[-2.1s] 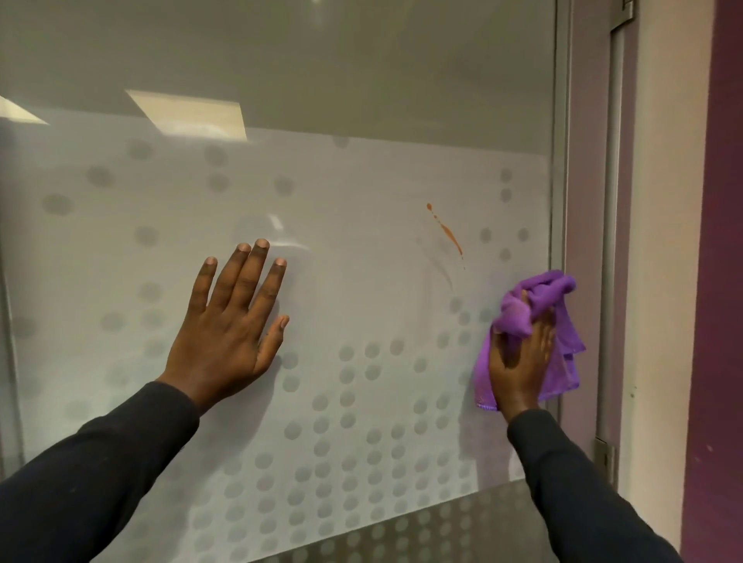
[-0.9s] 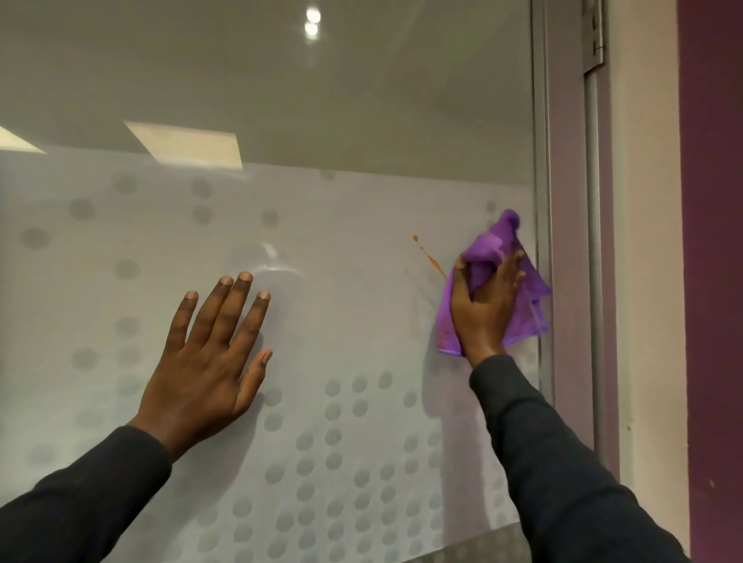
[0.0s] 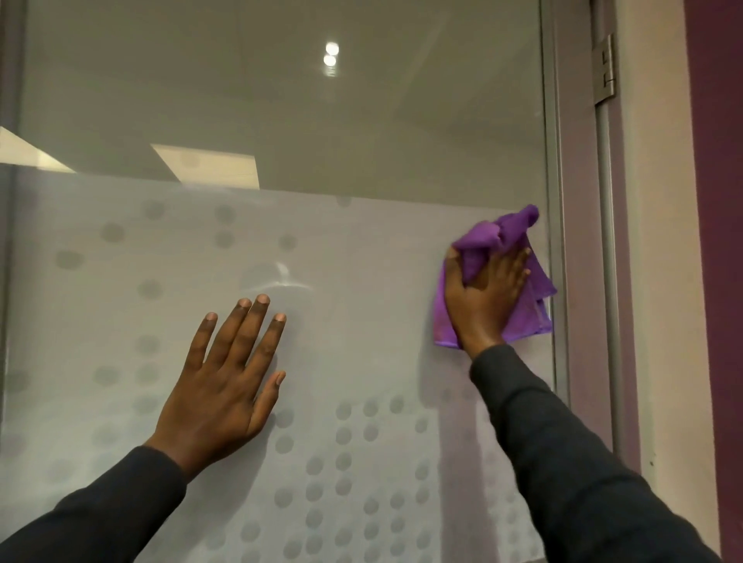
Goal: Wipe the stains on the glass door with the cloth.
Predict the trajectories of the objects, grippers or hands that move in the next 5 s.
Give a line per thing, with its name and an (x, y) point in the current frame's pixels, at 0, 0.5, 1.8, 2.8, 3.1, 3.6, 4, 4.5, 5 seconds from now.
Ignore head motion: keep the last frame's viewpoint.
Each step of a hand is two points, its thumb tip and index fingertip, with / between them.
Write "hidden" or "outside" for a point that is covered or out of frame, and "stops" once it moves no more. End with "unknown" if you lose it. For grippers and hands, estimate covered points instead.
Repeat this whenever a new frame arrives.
purple cloth: (496, 281) (419, 374) (550, 413) (179, 293) (111, 406) outside (276, 392) (288, 346) (226, 435)
left hand: (275, 369)/(273, 310) (273, 367)/(271, 311) (267, 365)/(272, 311) outside outside outside outside outside outside
right hand: (448, 254)/(502, 235) (394, 379)/(391, 339) (518, 393)/(552, 363) (117, 316)/(119, 248) (54, 440)/(38, 370) outside (318, 346)/(290, 309) (223, 351)/(273, 298) (200, 447)/(156, 432)

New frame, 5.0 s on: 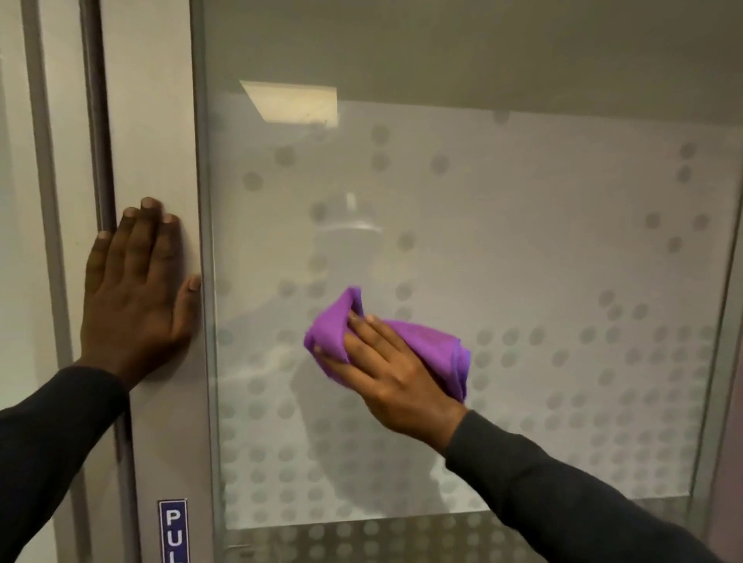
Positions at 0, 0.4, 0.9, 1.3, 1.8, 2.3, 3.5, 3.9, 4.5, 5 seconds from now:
purple cloth: (389, 346) (593, 239) (408, 290) (307, 296) (545, 322) (727, 407) (317, 438) outside outside outside
left hand: (193, 276)/(162, 213) (196, 276)/(164, 211) (195, 275)/(163, 213) (195, 274)/(163, 212) (335, 347)/(323, 285) (384, 355)/(377, 295) (223, 435)/(202, 373) (247, 538)/(229, 461) outside outside
right hand: (368, 354)/(331, 338) (561, 231)/(578, 189) (375, 306)/(355, 273) (268, 313)/(257, 259) (501, 323)/(515, 279) (686, 381)/(730, 367) (280, 466)/(254, 428) outside outside outside

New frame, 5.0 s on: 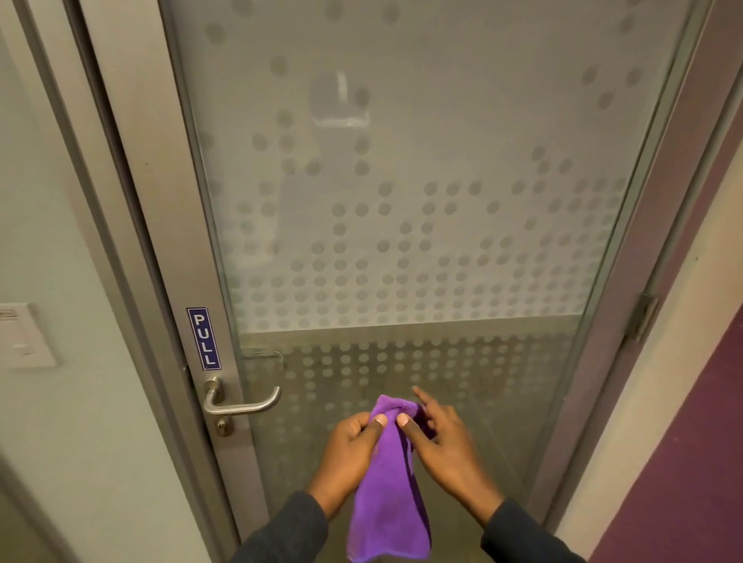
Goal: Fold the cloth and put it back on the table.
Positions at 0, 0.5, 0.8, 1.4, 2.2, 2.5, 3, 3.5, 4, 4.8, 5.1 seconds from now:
purple cloth: (389, 485) (357, 494) (360, 520) outside outside hidden hidden hidden hidden hidden hidden
left hand: (386, 418)/(397, 437) (323, 416)/(342, 426) (319, 446)/(335, 458) outside outside unknown
right hand: (398, 417)/(409, 384) (373, 459)/(344, 493) (370, 503)/(375, 491) outside unknown

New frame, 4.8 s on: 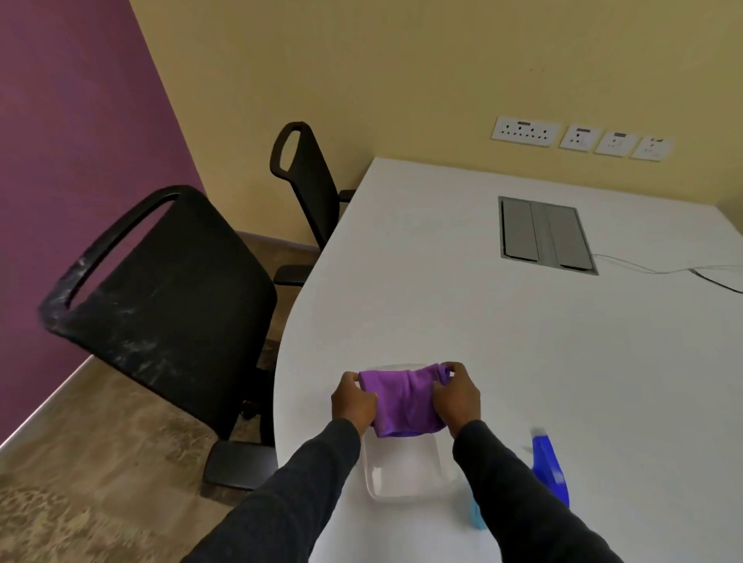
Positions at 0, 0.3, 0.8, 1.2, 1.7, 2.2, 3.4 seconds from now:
spray bottle with blue nozzle: (528, 485) (528, 485) (528, 485) (528, 485) (516, 485) (523, 431) (419, 454)
left hand: (369, 396)/(361, 378) (373, 387)/(355, 369) (379, 413)/(361, 402) (380, 452)/(360, 428) (369, 463)/(357, 441) (364, 471)/(360, 446) (370, 476)/(355, 452)
right hand: (442, 386)/(440, 370) (429, 380)/(448, 358) (441, 474)/(446, 479) (489, 519)/(518, 552) (507, 485)/(526, 463) (505, 440)/(534, 411) (402, 460)/(440, 431)

